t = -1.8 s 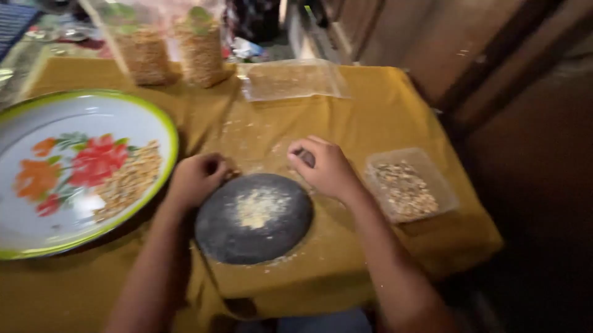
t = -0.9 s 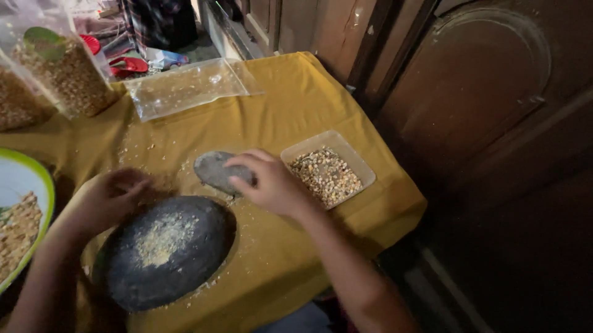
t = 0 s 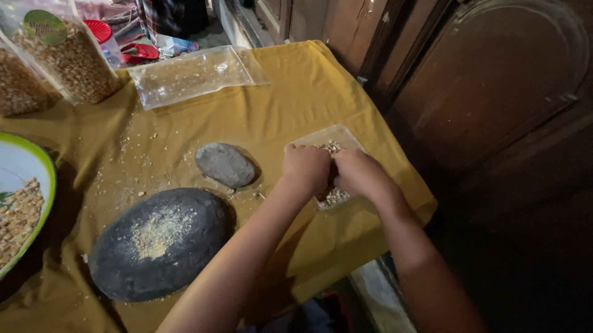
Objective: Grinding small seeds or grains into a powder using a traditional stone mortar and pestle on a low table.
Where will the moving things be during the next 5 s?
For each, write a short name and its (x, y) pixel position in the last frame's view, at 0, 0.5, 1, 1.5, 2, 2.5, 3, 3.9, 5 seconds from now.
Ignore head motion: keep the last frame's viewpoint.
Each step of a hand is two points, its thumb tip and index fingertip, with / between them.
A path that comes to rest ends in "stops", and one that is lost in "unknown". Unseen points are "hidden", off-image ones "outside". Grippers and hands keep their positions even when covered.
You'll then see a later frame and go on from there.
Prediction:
small oval grey grinding stone: (225, 165) (225, 165) (225, 165) (225, 165) (225, 165) (225, 165) (222, 166) (220, 167) (189, 204)
left hand: (322, 173)/(320, 171) (322, 166)/(322, 169) (326, 165)/(323, 166) (272, 198)/(262, 187) (188, 247)/(176, 236) (186, 235)/(178, 227) (130, 191)/(135, 188) (126, 186)/(130, 187) (126, 185)/(132, 188)
right hand: (338, 180)/(338, 176) (340, 179)/(339, 176) (341, 175)/(339, 169) (296, 181)/(290, 176) (195, 225)/(188, 223) (196, 217)/(191, 213) (215, 177)/(221, 148) (202, 187)/(219, 148) (180, 222)/(162, 187)

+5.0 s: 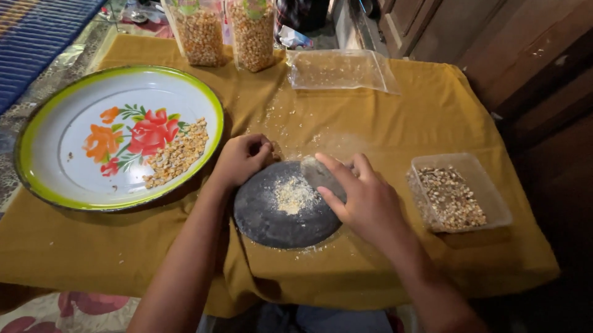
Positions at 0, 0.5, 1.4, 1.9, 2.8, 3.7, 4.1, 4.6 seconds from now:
small oval grey grinding stone: (323, 179) (326, 179) (344, 170) (338, 174) (332, 178) (336, 180) (321, 182) (322, 188)
right hand: (321, 191)/(318, 157) (324, 193)/(326, 157) (337, 184)/(348, 146) (332, 187)/(339, 152) (328, 193)/(330, 157) (330, 193)/(339, 158) (320, 198)/(322, 159) (325, 202)/(322, 167)

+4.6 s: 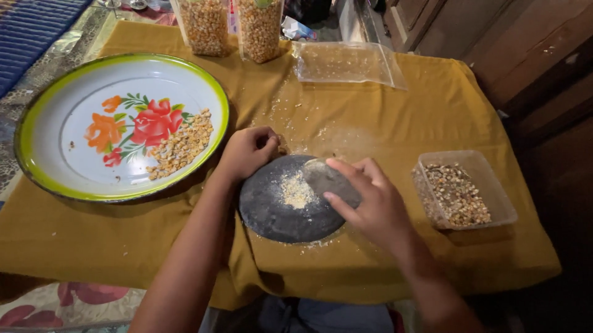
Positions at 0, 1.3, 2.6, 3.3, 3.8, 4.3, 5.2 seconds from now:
small oval grey grinding stone: (330, 183) (329, 178) (365, 146) stops
left hand: (278, 140)/(278, 142) (278, 139)/(278, 141) (277, 140)/(280, 141) (317, 195)/(323, 184) (318, 197)/(316, 193) stops
right hand: (331, 198)/(330, 162) (330, 192)/(328, 156) (367, 145)/(378, 131) (368, 142)/(373, 129) (331, 188)/(326, 174) (329, 186)/(326, 180) (328, 179)/(326, 177)

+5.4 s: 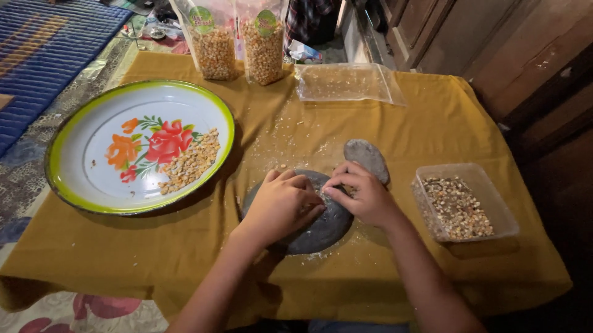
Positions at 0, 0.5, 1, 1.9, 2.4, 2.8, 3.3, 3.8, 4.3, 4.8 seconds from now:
clear plastic tub of mixed grains: (464, 203) (464, 203) (464, 203) (464, 203) (464, 203) (464, 203) (464, 203) (464, 203) (453, 202) (436, 203)
left hand: (318, 210)/(314, 207) (316, 215)/(314, 209) (192, 176)/(190, 170) (216, 178)/(217, 160) (315, 188)/(314, 176) (310, 187)/(311, 178) (392, 197)/(395, 185) (461, 206)/(457, 206) (445, 217)/(432, 219) (417, 214)/(410, 216)
right hand: (327, 189)/(326, 188) (328, 188)/(327, 185) (253, 169)/(254, 164) (235, 178)/(231, 178) (350, 184)/(341, 180) (352, 184)/(342, 179) (431, 183)/(426, 173) (478, 214)/(472, 209) (459, 228)/(455, 225) (429, 229)/(428, 223)

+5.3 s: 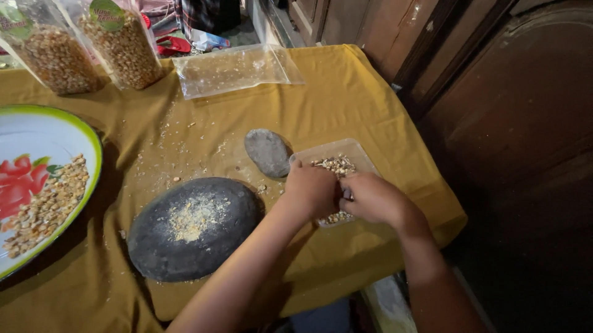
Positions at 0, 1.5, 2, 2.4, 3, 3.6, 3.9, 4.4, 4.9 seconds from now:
small oval grey grinding stone: (269, 153) (269, 153) (269, 153) (269, 153) (269, 153) (268, 154) (266, 149) (265, 151) (237, 167)
left hand: (328, 192)/(327, 196) (337, 182)/(334, 178) (283, 199)/(281, 189) (215, 220)/(208, 212) (172, 197)/(175, 198) (166, 172)/(169, 172) stops
right hand: (341, 202)/(344, 199) (347, 186)/(340, 188) (340, 181)/(337, 173) (238, 215)/(235, 212) (250, 188)/(241, 188) (271, 168)/(277, 161) (254, 156)/(275, 133) (252, 164)/(273, 137) (228, 182)/(224, 142)

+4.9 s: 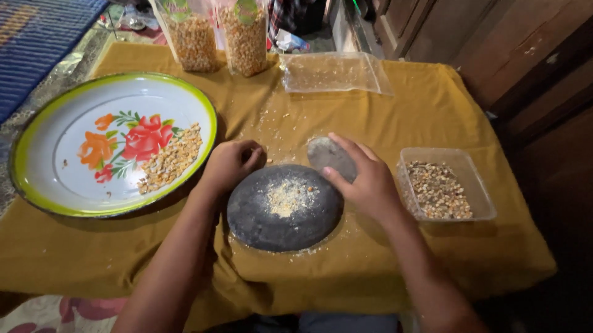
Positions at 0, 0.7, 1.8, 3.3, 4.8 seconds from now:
small oval grey grinding stone: (332, 160) (321, 161) (311, 170) (335, 155) (350, 158)
left hand: (263, 151)/(262, 151) (262, 150)/(262, 150) (262, 150)/(262, 150) (262, 151)/(263, 150) (285, 202)/(287, 190)
right hand: (326, 172)/(331, 135) (317, 177)/(320, 137) (309, 186)/(307, 150) (330, 157)/(338, 130) (315, 197)/(312, 186)

